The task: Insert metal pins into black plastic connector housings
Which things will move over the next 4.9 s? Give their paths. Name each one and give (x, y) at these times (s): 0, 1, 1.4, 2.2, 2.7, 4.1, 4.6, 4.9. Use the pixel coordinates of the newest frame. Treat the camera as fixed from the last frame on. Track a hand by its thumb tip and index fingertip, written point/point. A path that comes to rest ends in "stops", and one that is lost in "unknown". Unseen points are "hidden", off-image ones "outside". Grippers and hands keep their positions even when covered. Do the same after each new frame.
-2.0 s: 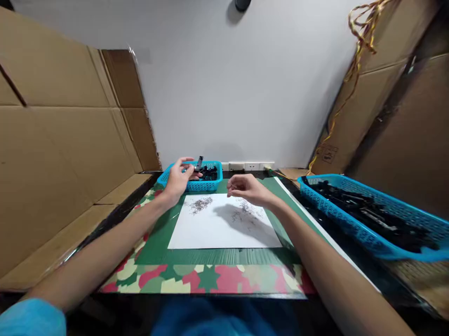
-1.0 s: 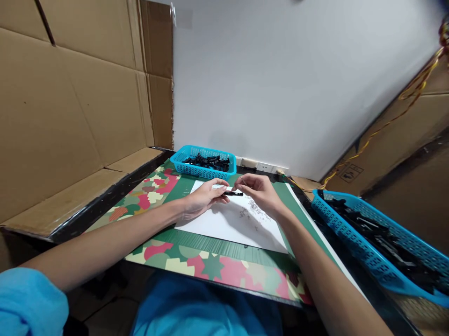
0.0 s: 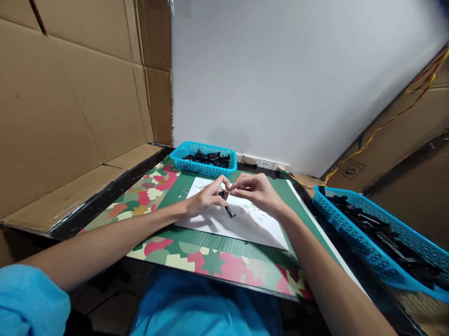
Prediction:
black plastic connector housing: (227, 205) (228, 209) (227, 210) (228, 205) (228, 196) (227, 196) stops
left hand: (227, 203)/(229, 191) (232, 211)/(232, 191) (231, 210)/(231, 191) (229, 205)/(229, 191) (226, 200)/(225, 186) (227, 199)/(223, 199) (223, 201)/(226, 200) (225, 201)/(223, 202)
right hand: (232, 192)/(230, 191) (224, 197)/(223, 199) (224, 197)/(221, 199) (227, 195)/(225, 191) (230, 187)/(230, 189) (235, 180)/(233, 185) (228, 181)/(230, 187) (228, 183)/(230, 190)

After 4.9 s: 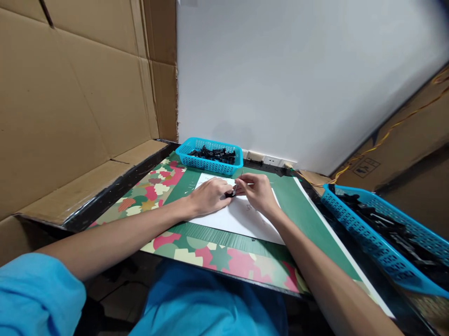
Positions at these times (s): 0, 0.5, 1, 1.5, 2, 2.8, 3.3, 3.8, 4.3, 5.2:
black plastic connector housing: (230, 194) (229, 193) (229, 193) (228, 179) (233, 184) (233, 184) (233, 192) (234, 198) (236, 198) (231, 189)
left hand: (231, 197)/(228, 198) (229, 197)/(224, 200) (229, 195)/(227, 198) (228, 181)/(227, 178) (229, 184)/(231, 181) (228, 179)/(234, 181) (229, 185)/(232, 188) (239, 193)/(240, 197) (241, 193)/(243, 198) (239, 188)/(239, 191)
right hand: (234, 179)/(235, 186) (234, 181)/(236, 191) (235, 176)/(236, 185) (254, 202)/(252, 202) (251, 208)/(250, 206) (249, 194)/(249, 195) (245, 192)/(245, 193) (244, 191)/(242, 190) (244, 193)/(243, 192) (241, 186)/(240, 190)

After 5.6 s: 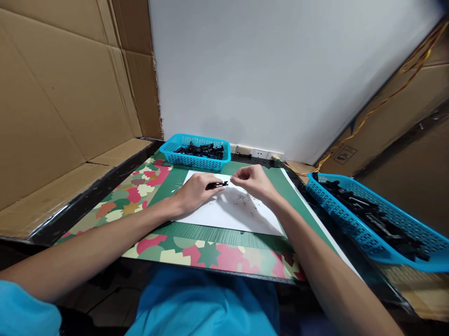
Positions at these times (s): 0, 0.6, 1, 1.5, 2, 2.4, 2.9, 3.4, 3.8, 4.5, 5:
black plastic connector housing: (218, 185) (218, 188) (214, 188) (207, 179) (207, 172) (197, 165) (197, 165) (204, 171) (216, 184) stops
left hand: (225, 188)/(227, 185) (223, 190)/(225, 188) (215, 179)/(217, 184) (207, 169)/(207, 175) (209, 167)/(210, 172) (204, 162)/(206, 167) (204, 163)/(206, 166) (207, 165)/(208, 171) (220, 173)/(221, 181) (217, 171)/(215, 179) (220, 173)/(217, 182)
right hand: (232, 180)/(235, 185) (229, 188)/(229, 190) (224, 188)/(224, 191) (235, 199)/(235, 200) (220, 196)/(222, 198) (226, 202)/(225, 204) (212, 184)/(213, 184) (219, 176)/(224, 181) (220, 171)/(223, 176) (222, 172)/(218, 174) (222, 170)/(223, 175)

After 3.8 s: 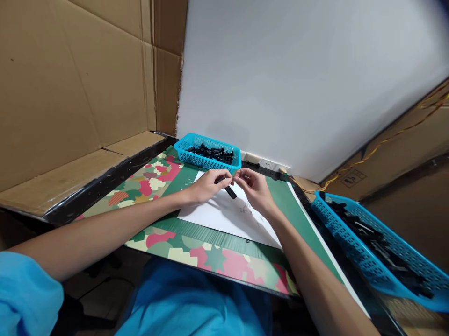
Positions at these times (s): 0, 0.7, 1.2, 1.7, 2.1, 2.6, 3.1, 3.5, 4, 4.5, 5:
left hand: (233, 179)/(233, 186) (231, 176)/(228, 184) (234, 179)/(230, 187) (232, 196)/(232, 191) (231, 201)/(230, 196) (231, 199)/(231, 195) (232, 199)/(229, 199) (231, 198)/(231, 195) (229, 199)/(231, 197) (230, 198)/(231, 199) (229, 199)/(231, 201)
right hand: (234, 176)/(235, 181) (237, 178)/(231, 179) (237, 176)/(236, 181) (242, 186)/(242, 191) (238, 190)/(236, 193) (237, 191)/(235, 194) (237, 192)/(235, 194) (239, 191)/(238, 196) (239, 180)/(238, 184) (236, 180)/(238, 185) (235, 181)/(237, 187)

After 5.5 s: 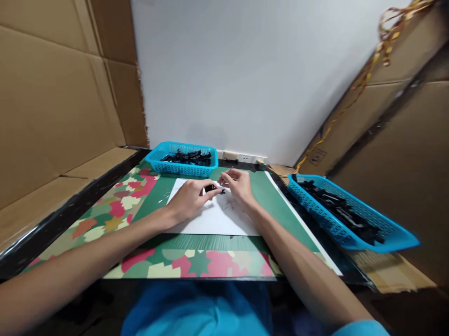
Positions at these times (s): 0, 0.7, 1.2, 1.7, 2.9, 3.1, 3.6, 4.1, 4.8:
black plastic connector housing: hidden hidden hidden hidden (192, 150) (209, 169) (226, 189) (211, 189) (207, 184)
left hand: (222, 190)/(222, 192) (420, 236)/(417, 220) (257, 135)/(260, 138) (197, 152)/(195, 148) (198, 133)/(197, 145) (211, 160)/(207, 165) (221, 183)/(223, 184) (210, 173)/(215, 179) (216, 176)/(212, 183)
right hand: (221, 172)/(220, 177) (214, 178)/(218, 181) (230, 174)/(228, 176) (234, 183)/(232, 186) (227, 182)/(230, 186) (230, 171)/(231, 175) (224, 175)/(225, 172) (223, 174)/(220, 171) (216, 181)/(219, 176)

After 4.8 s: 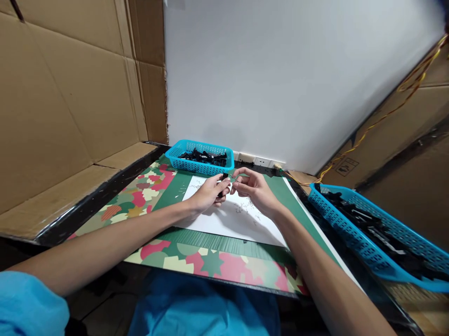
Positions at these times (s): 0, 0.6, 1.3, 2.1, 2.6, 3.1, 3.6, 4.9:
black plastic connector housing: (222, 185) (221, 186) (218, 181) (218, 183) (219, 183) (217, 181) (220, 187) (227, 196)
left hand: (233, 178)/(228, 184) (231, 179)/(226, 186) (228, 174)/(223, 180) (223, 169)/(225, 182) (224, 169)/(226, 184) (223, 169)/(223, 183) (226, 178)/(222, 190) (223, 199)/(225, 203)
right hand: (232, 183)/(235, 178) (229, 184)/(231, 182) (231, 177)/(233, 179) (225, 192)/(225, 197) (222, 195)/(221, 196) (222, 193)/(220, 192) (227, 192)/(219, 194) (236, 180)/(234, 183)

